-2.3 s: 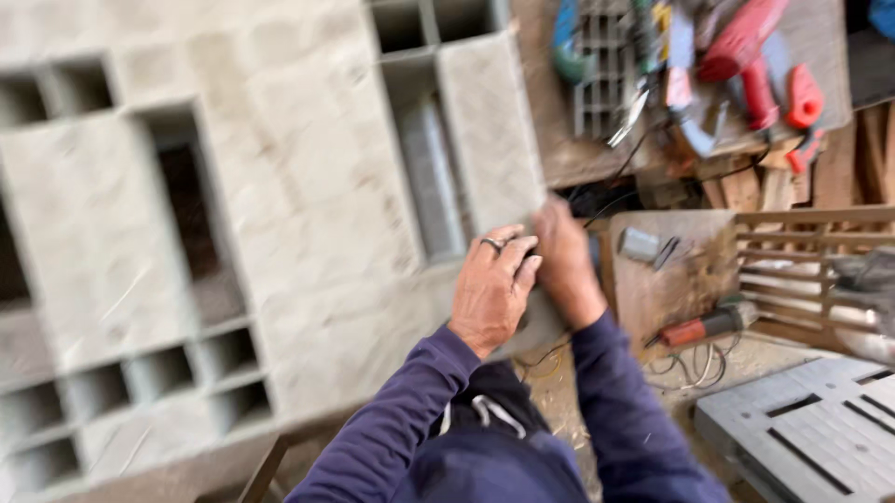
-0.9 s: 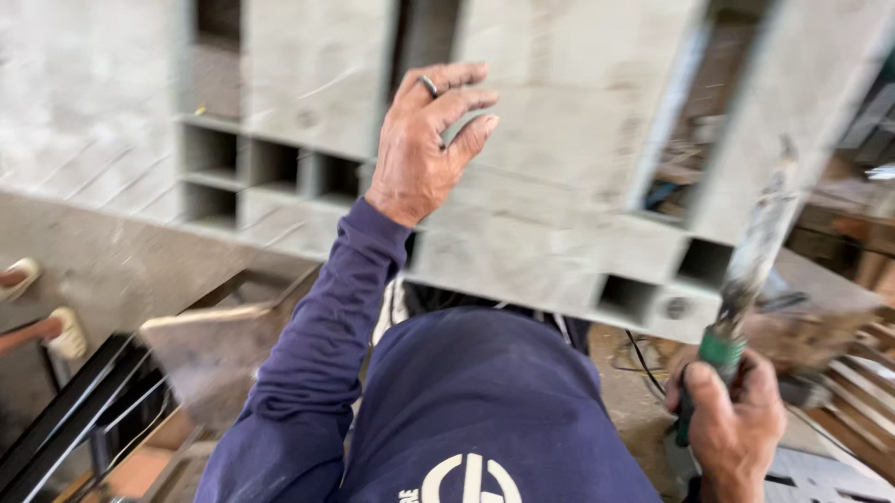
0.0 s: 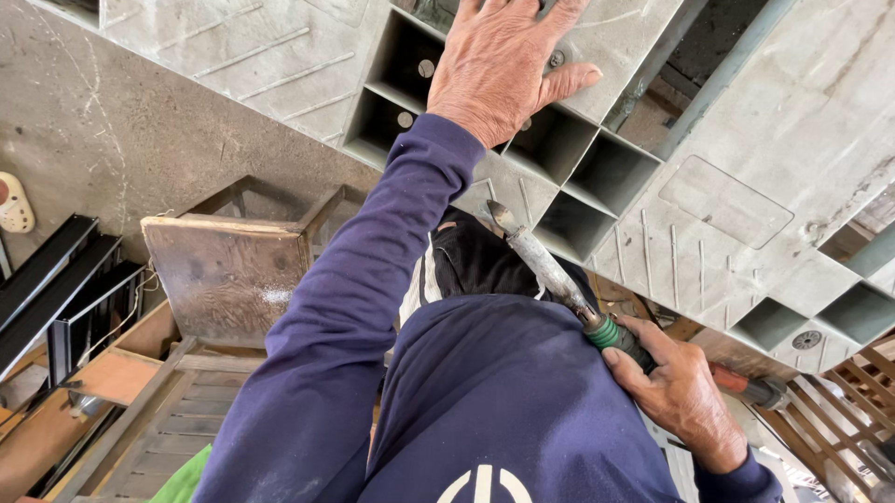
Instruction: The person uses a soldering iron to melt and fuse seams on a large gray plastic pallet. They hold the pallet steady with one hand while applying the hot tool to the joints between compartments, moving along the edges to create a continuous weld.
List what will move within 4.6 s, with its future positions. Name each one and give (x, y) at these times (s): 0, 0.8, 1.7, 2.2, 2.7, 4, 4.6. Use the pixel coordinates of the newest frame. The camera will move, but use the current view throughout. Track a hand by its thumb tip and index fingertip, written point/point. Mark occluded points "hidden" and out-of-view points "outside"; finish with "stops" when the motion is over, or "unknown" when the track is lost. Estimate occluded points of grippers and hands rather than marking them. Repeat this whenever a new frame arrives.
green-handled soldering iron: (578, 303) (548, 321) (540, 319) (534, 322) (535, 313) (531, 332) (574, 313)
left hand: (602, 76)/outside (604, 77)/(593, 0) (590, 108)/(617, 24) (592, 108)/(619, 25) (589, 110)/(617, 22) (593, 112)/(625, 29) (590, 115)/(623, 30)
right hand: (606, 353)/(618, 319) (558, 370)/(580, 340) (550, 367)/(564, 341) (543, 368)/(560, 343) (544, 360)/(567, 329) (540, 384)/(549, 363) (597, 365)/(619, 335)

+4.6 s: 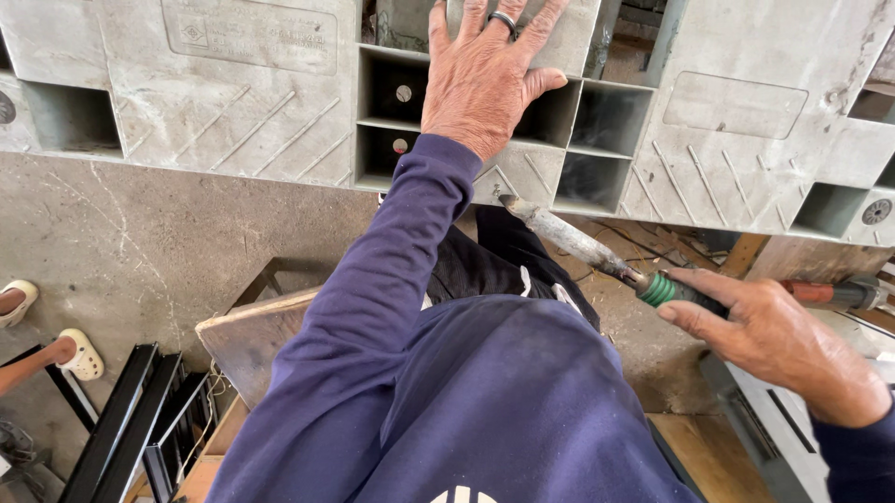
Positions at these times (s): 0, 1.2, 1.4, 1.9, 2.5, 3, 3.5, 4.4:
green-handled soldering iron: (618, 268) (603, 280) (601, 287) (612, 291) (632, 270) (649, 254) (649, 252) (646, 261)
left hand: (561, 78)/outside (511, 115)/(469, 142) (485, 86)/(459, 86) (489, 91)/(437, 32) (518, 114)/(455, 22) (517, 110)/(467, 17) (520, 108)/(469, 13) (522, 102)/(465, 17)
right hand: (659, 308)/(671, 273) (635, 319)/(649, 286) (634, 327)/(638, 302) (648, 331)/(654, 304) (679, 312)/(676, 281) (697, 290)/(703, 256) (698, 289)/(707, 259) (694, 298)/(701, 266)

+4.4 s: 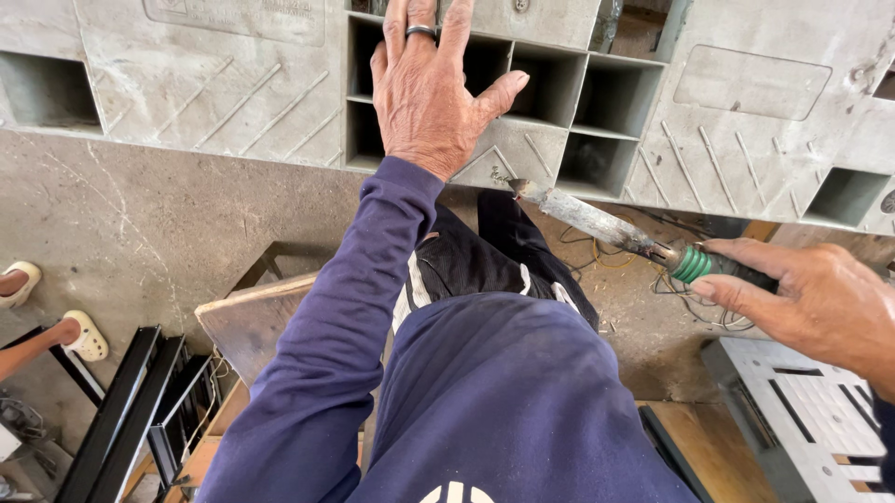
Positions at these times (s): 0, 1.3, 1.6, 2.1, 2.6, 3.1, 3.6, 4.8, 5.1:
green-handled soldering iron: (652, 249) (630, 264) (626, 272) (645, 265) (674, 226) (676, 216) (668, 227) (656, 255) (670, 230)
left hand: (524, 79)/outside (524, 71)/outside (525, 74)/outside (528, 75)/outside (524, 72)/outside (519, 73)/outside (519, 71)/outside (512, 88)/(510, 9) (512, 70)/outside
right hand: (700, 288)/(709, 254) (669, 304)/(679, 275) (663, 314)/(675, 287) (692, 306)/(697, 285) (724, 263)/(739, 235) (735, 251)/(744, 233) (716, 264)/(723, 237) (702, 295)/(701, 272) (724, 263)/(719, 238)

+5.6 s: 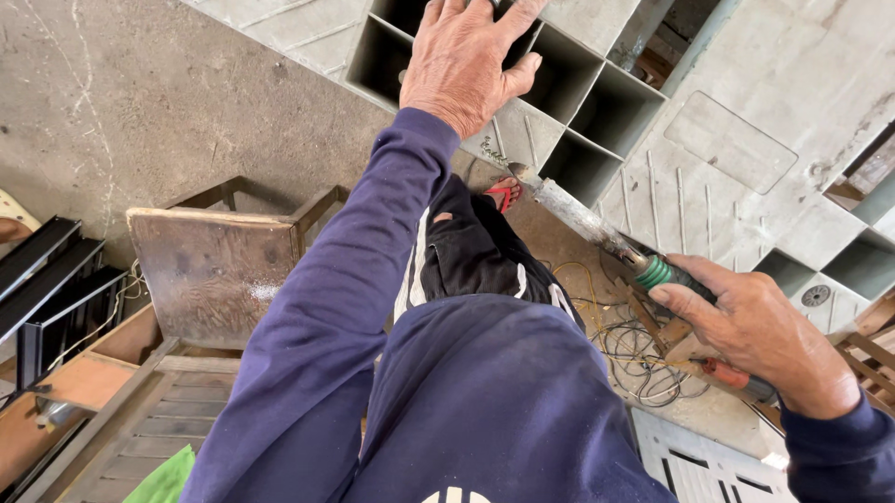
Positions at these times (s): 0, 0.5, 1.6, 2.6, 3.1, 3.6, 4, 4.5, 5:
green-handled soldering iron: (624, 250) (605, 256) (598, 269) (554, 300) (552, 300) (570, 314) (566, 306) (570, 292) (594, 267)
left hand: (529, 58)/outside (531, 52)/outside (529, 52)/outside (542, 77)/outside stops
right hand: (653, 288)/(661, 265) (630, 300)/(646, 273) (622, 316)/(631, 291) (555, 352)/(572, 340) (553, 349)/(572, 334) (560, 372)/(582, 347) (582, 359)/(566, 362) (577, 352)/(580, 310) (610, 322)/(628, 274)

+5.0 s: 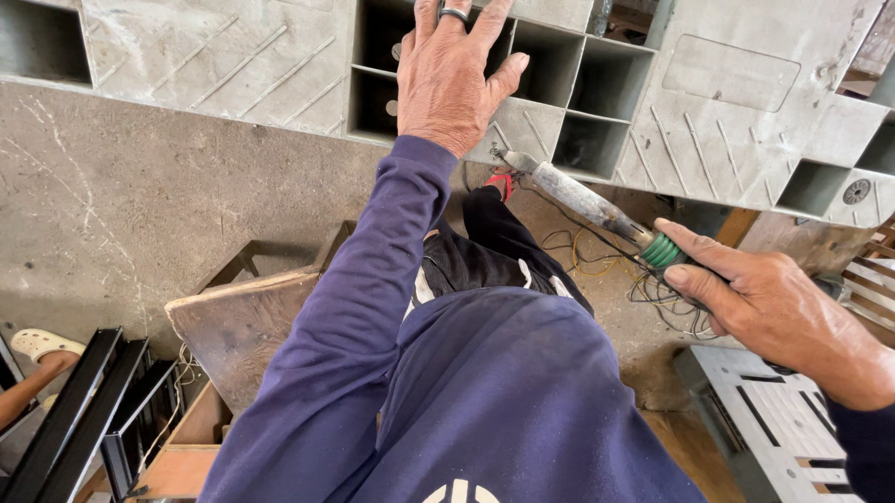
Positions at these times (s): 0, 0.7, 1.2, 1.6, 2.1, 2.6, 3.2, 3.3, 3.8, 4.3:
green-handled soldering iron: (628, 228) (652, 209) (649, 217) (654, 228) (636, 247) (628, 233) (585, 257) (578, 263) (564, 280) (603, 258)
left hand: (521, 60)/outside (522, 62)/outside (523, 63)/outside (522, 62)/outside (523, 57)/outside (524, 58)/outside (525, 53)/outside (524, 53)/outside (521, 59)/(505, 3) (523, 59)/(505, 2)
right hand: (662, 277)/(664, 225) (703, 246)/(690, 209) (695, 269)/(701, 208) (703, 289)/(705, 231) (672, 298)/(674, 232) (664, 281)/(667, 228) (609, 309)/(621, 252) (596, 316)/(613, 259) (574, 326)/(592, 276) (641, 315)/(650, 271)

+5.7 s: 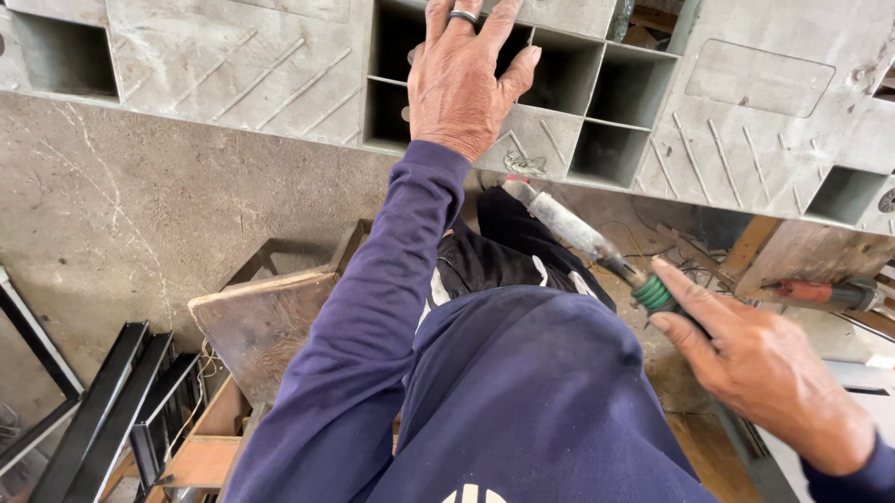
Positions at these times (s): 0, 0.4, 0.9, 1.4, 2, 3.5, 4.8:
green-handled soldering iron: (620, 265) (607, 271) (615, 266) (624, 253) (666, 223) (666, 238) (653, 226)
right hand: (654, 322)/(659, 260) (635, 327)/(642, 268) (643, 318)/(649, 261) (648, 306)/(661, 248) (713, 278)/(714, 204) (703, 295)/(709, 231) (703, 287)/(702, 230)

